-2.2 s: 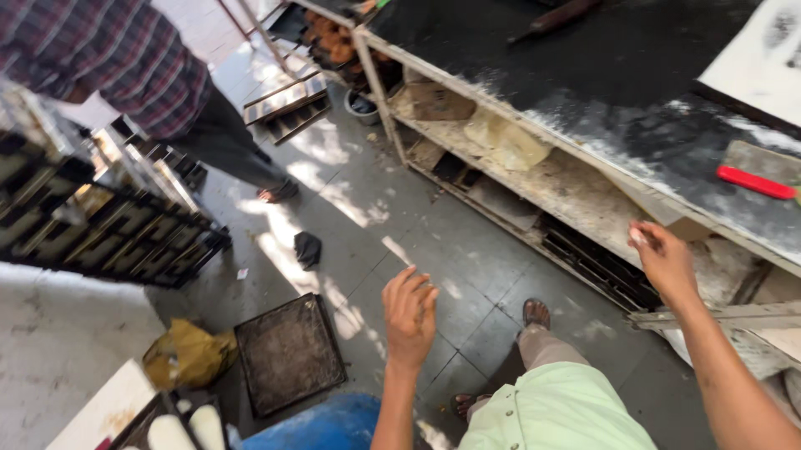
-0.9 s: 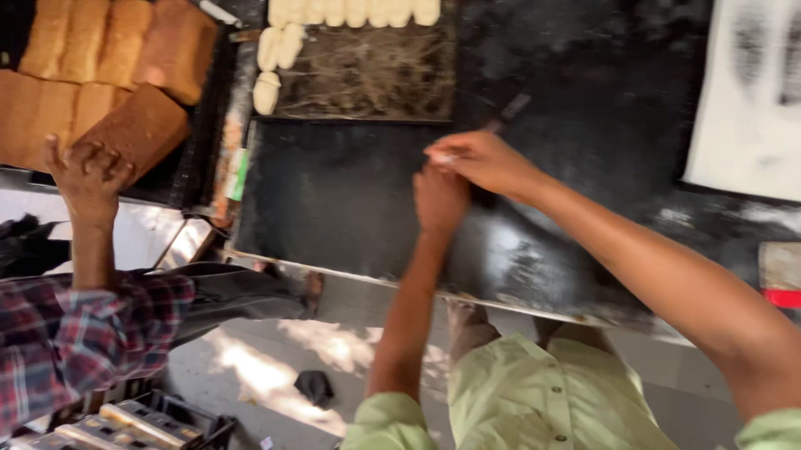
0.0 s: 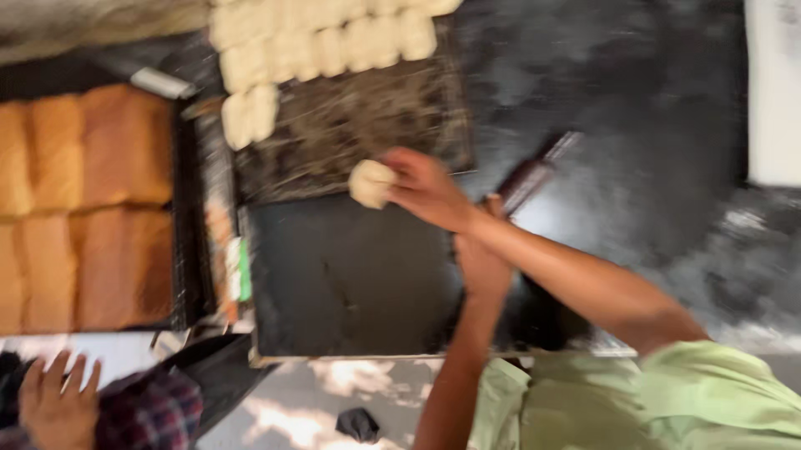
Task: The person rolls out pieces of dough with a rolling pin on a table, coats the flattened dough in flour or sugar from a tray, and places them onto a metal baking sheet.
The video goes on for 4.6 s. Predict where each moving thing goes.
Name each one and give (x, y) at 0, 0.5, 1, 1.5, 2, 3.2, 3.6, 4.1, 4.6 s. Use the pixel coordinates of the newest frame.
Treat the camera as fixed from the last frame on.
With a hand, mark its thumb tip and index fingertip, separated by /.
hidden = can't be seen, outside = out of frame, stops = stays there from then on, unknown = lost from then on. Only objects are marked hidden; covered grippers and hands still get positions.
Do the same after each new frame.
dark wooden rolling pin: (523, 185) (537, 194) (535, 204) (538, 191) (594, 167) (510, 201) (516, 212) (618, 235) (595, 155)
oval piece of dough: (370, 183) (665, 196) (647, 190) (637, 186) (627, 184) (590, 200) (604, 189) stops
left hand: (411, 231)/(404, 213) (506, 223)/(486, 200) (509, 230)/(487, 209) (512, 219)/(493, 196) (561, 194)/(538, 166) (504, 220)/(466, 215) (512, 225)/(477, 217) (581, 252)/(561, 217) (548, 160)/(519, 128)
right hand: (395, 192)/(384, 165) (613, 204)/(633, 169) (599, 190)/(617, 164) (591, 251)/(627, 176) (656, 157)/(655, 134) (570, 171)/(576, 163) (606, 150)/(611, 131) (634, 202)/(632, 200) unknown

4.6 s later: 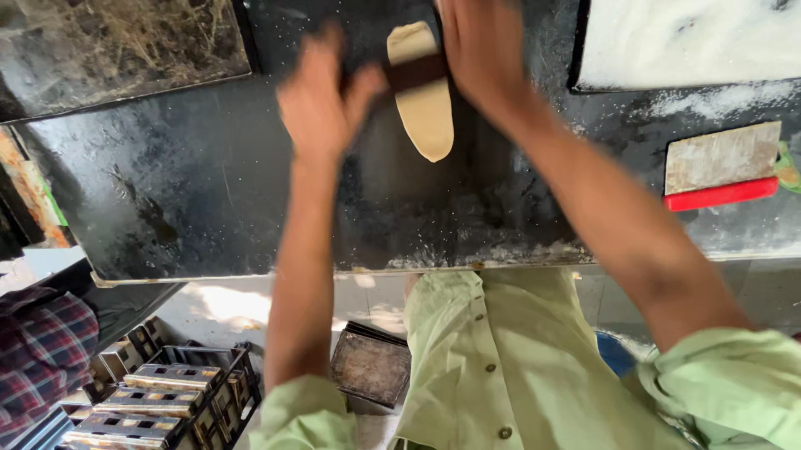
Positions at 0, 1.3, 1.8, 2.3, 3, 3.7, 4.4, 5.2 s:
dark wooden rolling pin: (413, 72) (348, 117) (430, 176) (419, 111) outside (364, 72) stops
oval piece of dough: (422, 98) (420, 128) (418, 101) (418, 101) (418, 101) outside outside outside
black tray of sugar: (695, 37) (695, 37) (695, 37) (695, 37) (695, 37) (695, 37) outside outside
left hand: (376, 79)/(336, 37) (353, 145)/(314, 129) (415, 193)/(387, 158) (394, 122)/(348, 84) (338, 27)/(308, 13) (564, 128)/(573, 99) (680, 109)/(669, 104) (721, 150)/(711, 124)

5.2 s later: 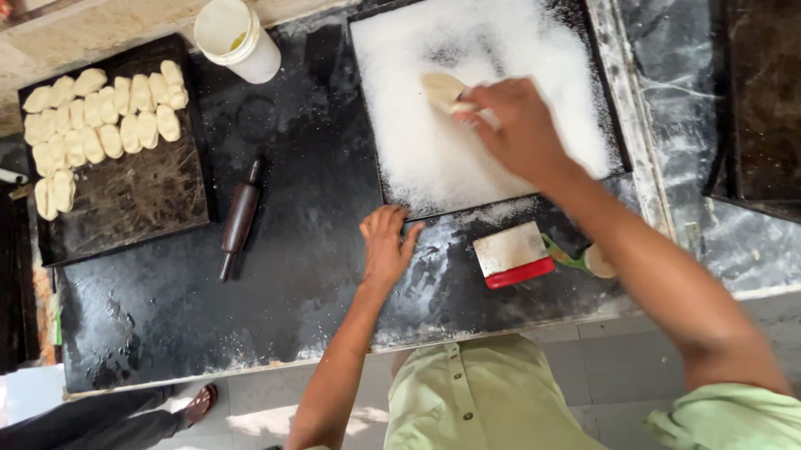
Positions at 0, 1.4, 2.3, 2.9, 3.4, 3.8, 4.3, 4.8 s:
dark wooden rolling pin: (240, 217) (240, 217) (240, 217) (240, 217) (240, 217) (263, 186) (267, 193) (262, 188)
oval piece of dough: (447, 93) (512, 120) outside outside hidden hidden hidden hidden
oval piece of dough: (168, 122) (168, 122) (168, 122) (168, 122) (168, 122) (192, 101) (254, 159) (309, 187)
black tray of sugar: (482, 103) (455, 94) stops
left hand: (421, 224)/(407, 209) (476, 129)/(490, 106) (760, 173)/(760, 153) (548, 69)/(531, 54) (346, 125)/(311, 81) (271, 215)/(254, 193) (272, 209)/(254, 189) (263, 209)/(245, 189)
right hand: (470, 123)/(468, 110) (548, 83)/(538, 67) outside (660, 94)/(665, 79) (396, 103)/(405, 83) (174, 110)/(194, 114) (256, 164)/(259, 145) (299, 190)/(314, 177)

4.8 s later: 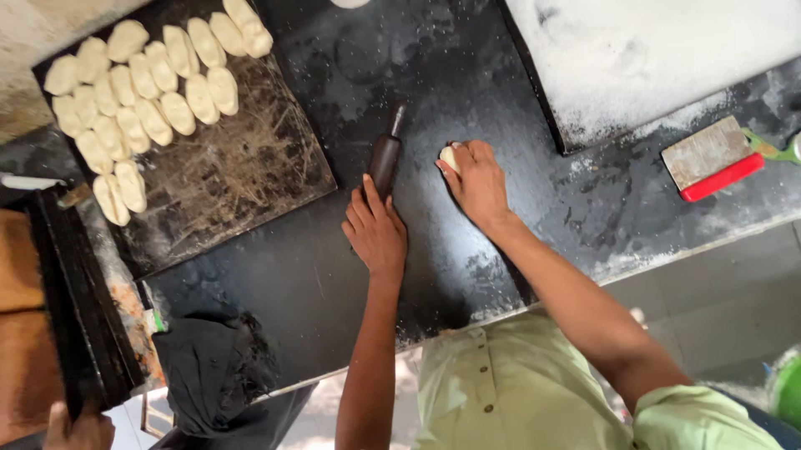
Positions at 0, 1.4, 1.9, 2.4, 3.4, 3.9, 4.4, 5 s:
dark wooden rolling pin: (382, 167) (432, 210) (391, 135) (354, 220) (402, 178) (426, 230) (381, 144) (397, 140)
oval piece of dough: (451, 159) (433, 168) (433, 168) (438, 192) (425, 174) stops
left hand: (385, 194)/(362, 173) (433, 228)/(403, 204) (380, 141)/(344, 124) (364, 237)/(333, 234) (400, 203)/(371, 184) (413, 243)/(392, 216) (357, 135)/(329, 129) (371, 131)/(351, 118)
right hand: (435, 165)/(450, 144) (456, 165)/(462, 168) (406, 72)/(413, 73) (422, 159)/(425, 139) (444, 117)/(441, 108) (463, 204)/(469, 206) (420, 93)/(422, 86) (426, 77)/(432, 79)

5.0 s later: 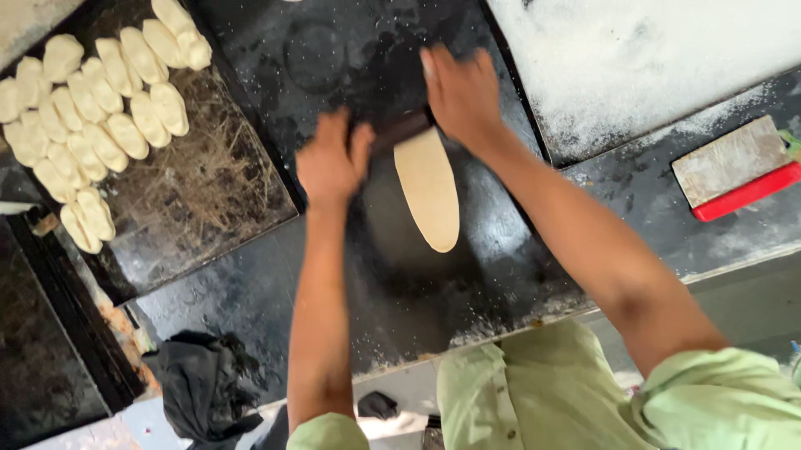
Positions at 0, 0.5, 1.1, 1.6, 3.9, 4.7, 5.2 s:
dark wooden rolling pin: (396, 130) (351, 131) (358, 150) (358, 150) (358, 150) (358, 150) (352, 143)
oval piece of dough: (427, 186) (454, 195) outside outside hidden hidden hidden
left hand: (366, 123)/(344, 110) (365, 157)/(328, 142) (478, 134)/(454, 98) outside outside outside (376, 169)/(343, 145)
right hand: (424, 57)/(431, 58) (429, 109)/(435, 100) outside outside unknown

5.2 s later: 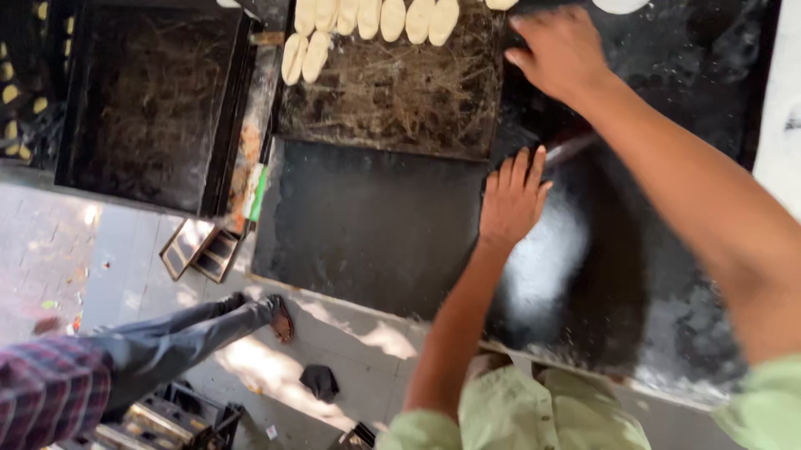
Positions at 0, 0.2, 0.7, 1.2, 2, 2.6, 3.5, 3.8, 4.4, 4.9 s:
dark wooden rolling pin: (551, 156) (562, 158) (574, 151) (581, 154) (576, 153) (579, 147) (601, 218) (615, 179) (585, 239) (581, 236)
oval piece of dough: (501, 4) outside (636, 206) (614, 223) (608, 190) (610, 183) (609, 198) stops
left hand: (549, 189)/(544, 152) (538, 183)/(545, 150) (541, 184)/(539, 150) (545, 186)/(550, 152) (541, 184)/(547, 151) (549, 176)/(551, 143) (582, 233)/(580, 191) (601, 174)/(578, 147) (565, 246)/(567, 212) (563, 245)/(558, 204)
right hand: (518, 60)/(526, 31) outside (645, 215)/(651, 193) (610, 241)/(628, 208) (597, 195)/(614, 187) (595, 193)/(628, 179) (662, 199)/(663, 205) (679, 146)/(678, 152) (642, 224)/(639, 231) (653, 218)/(655, 213)

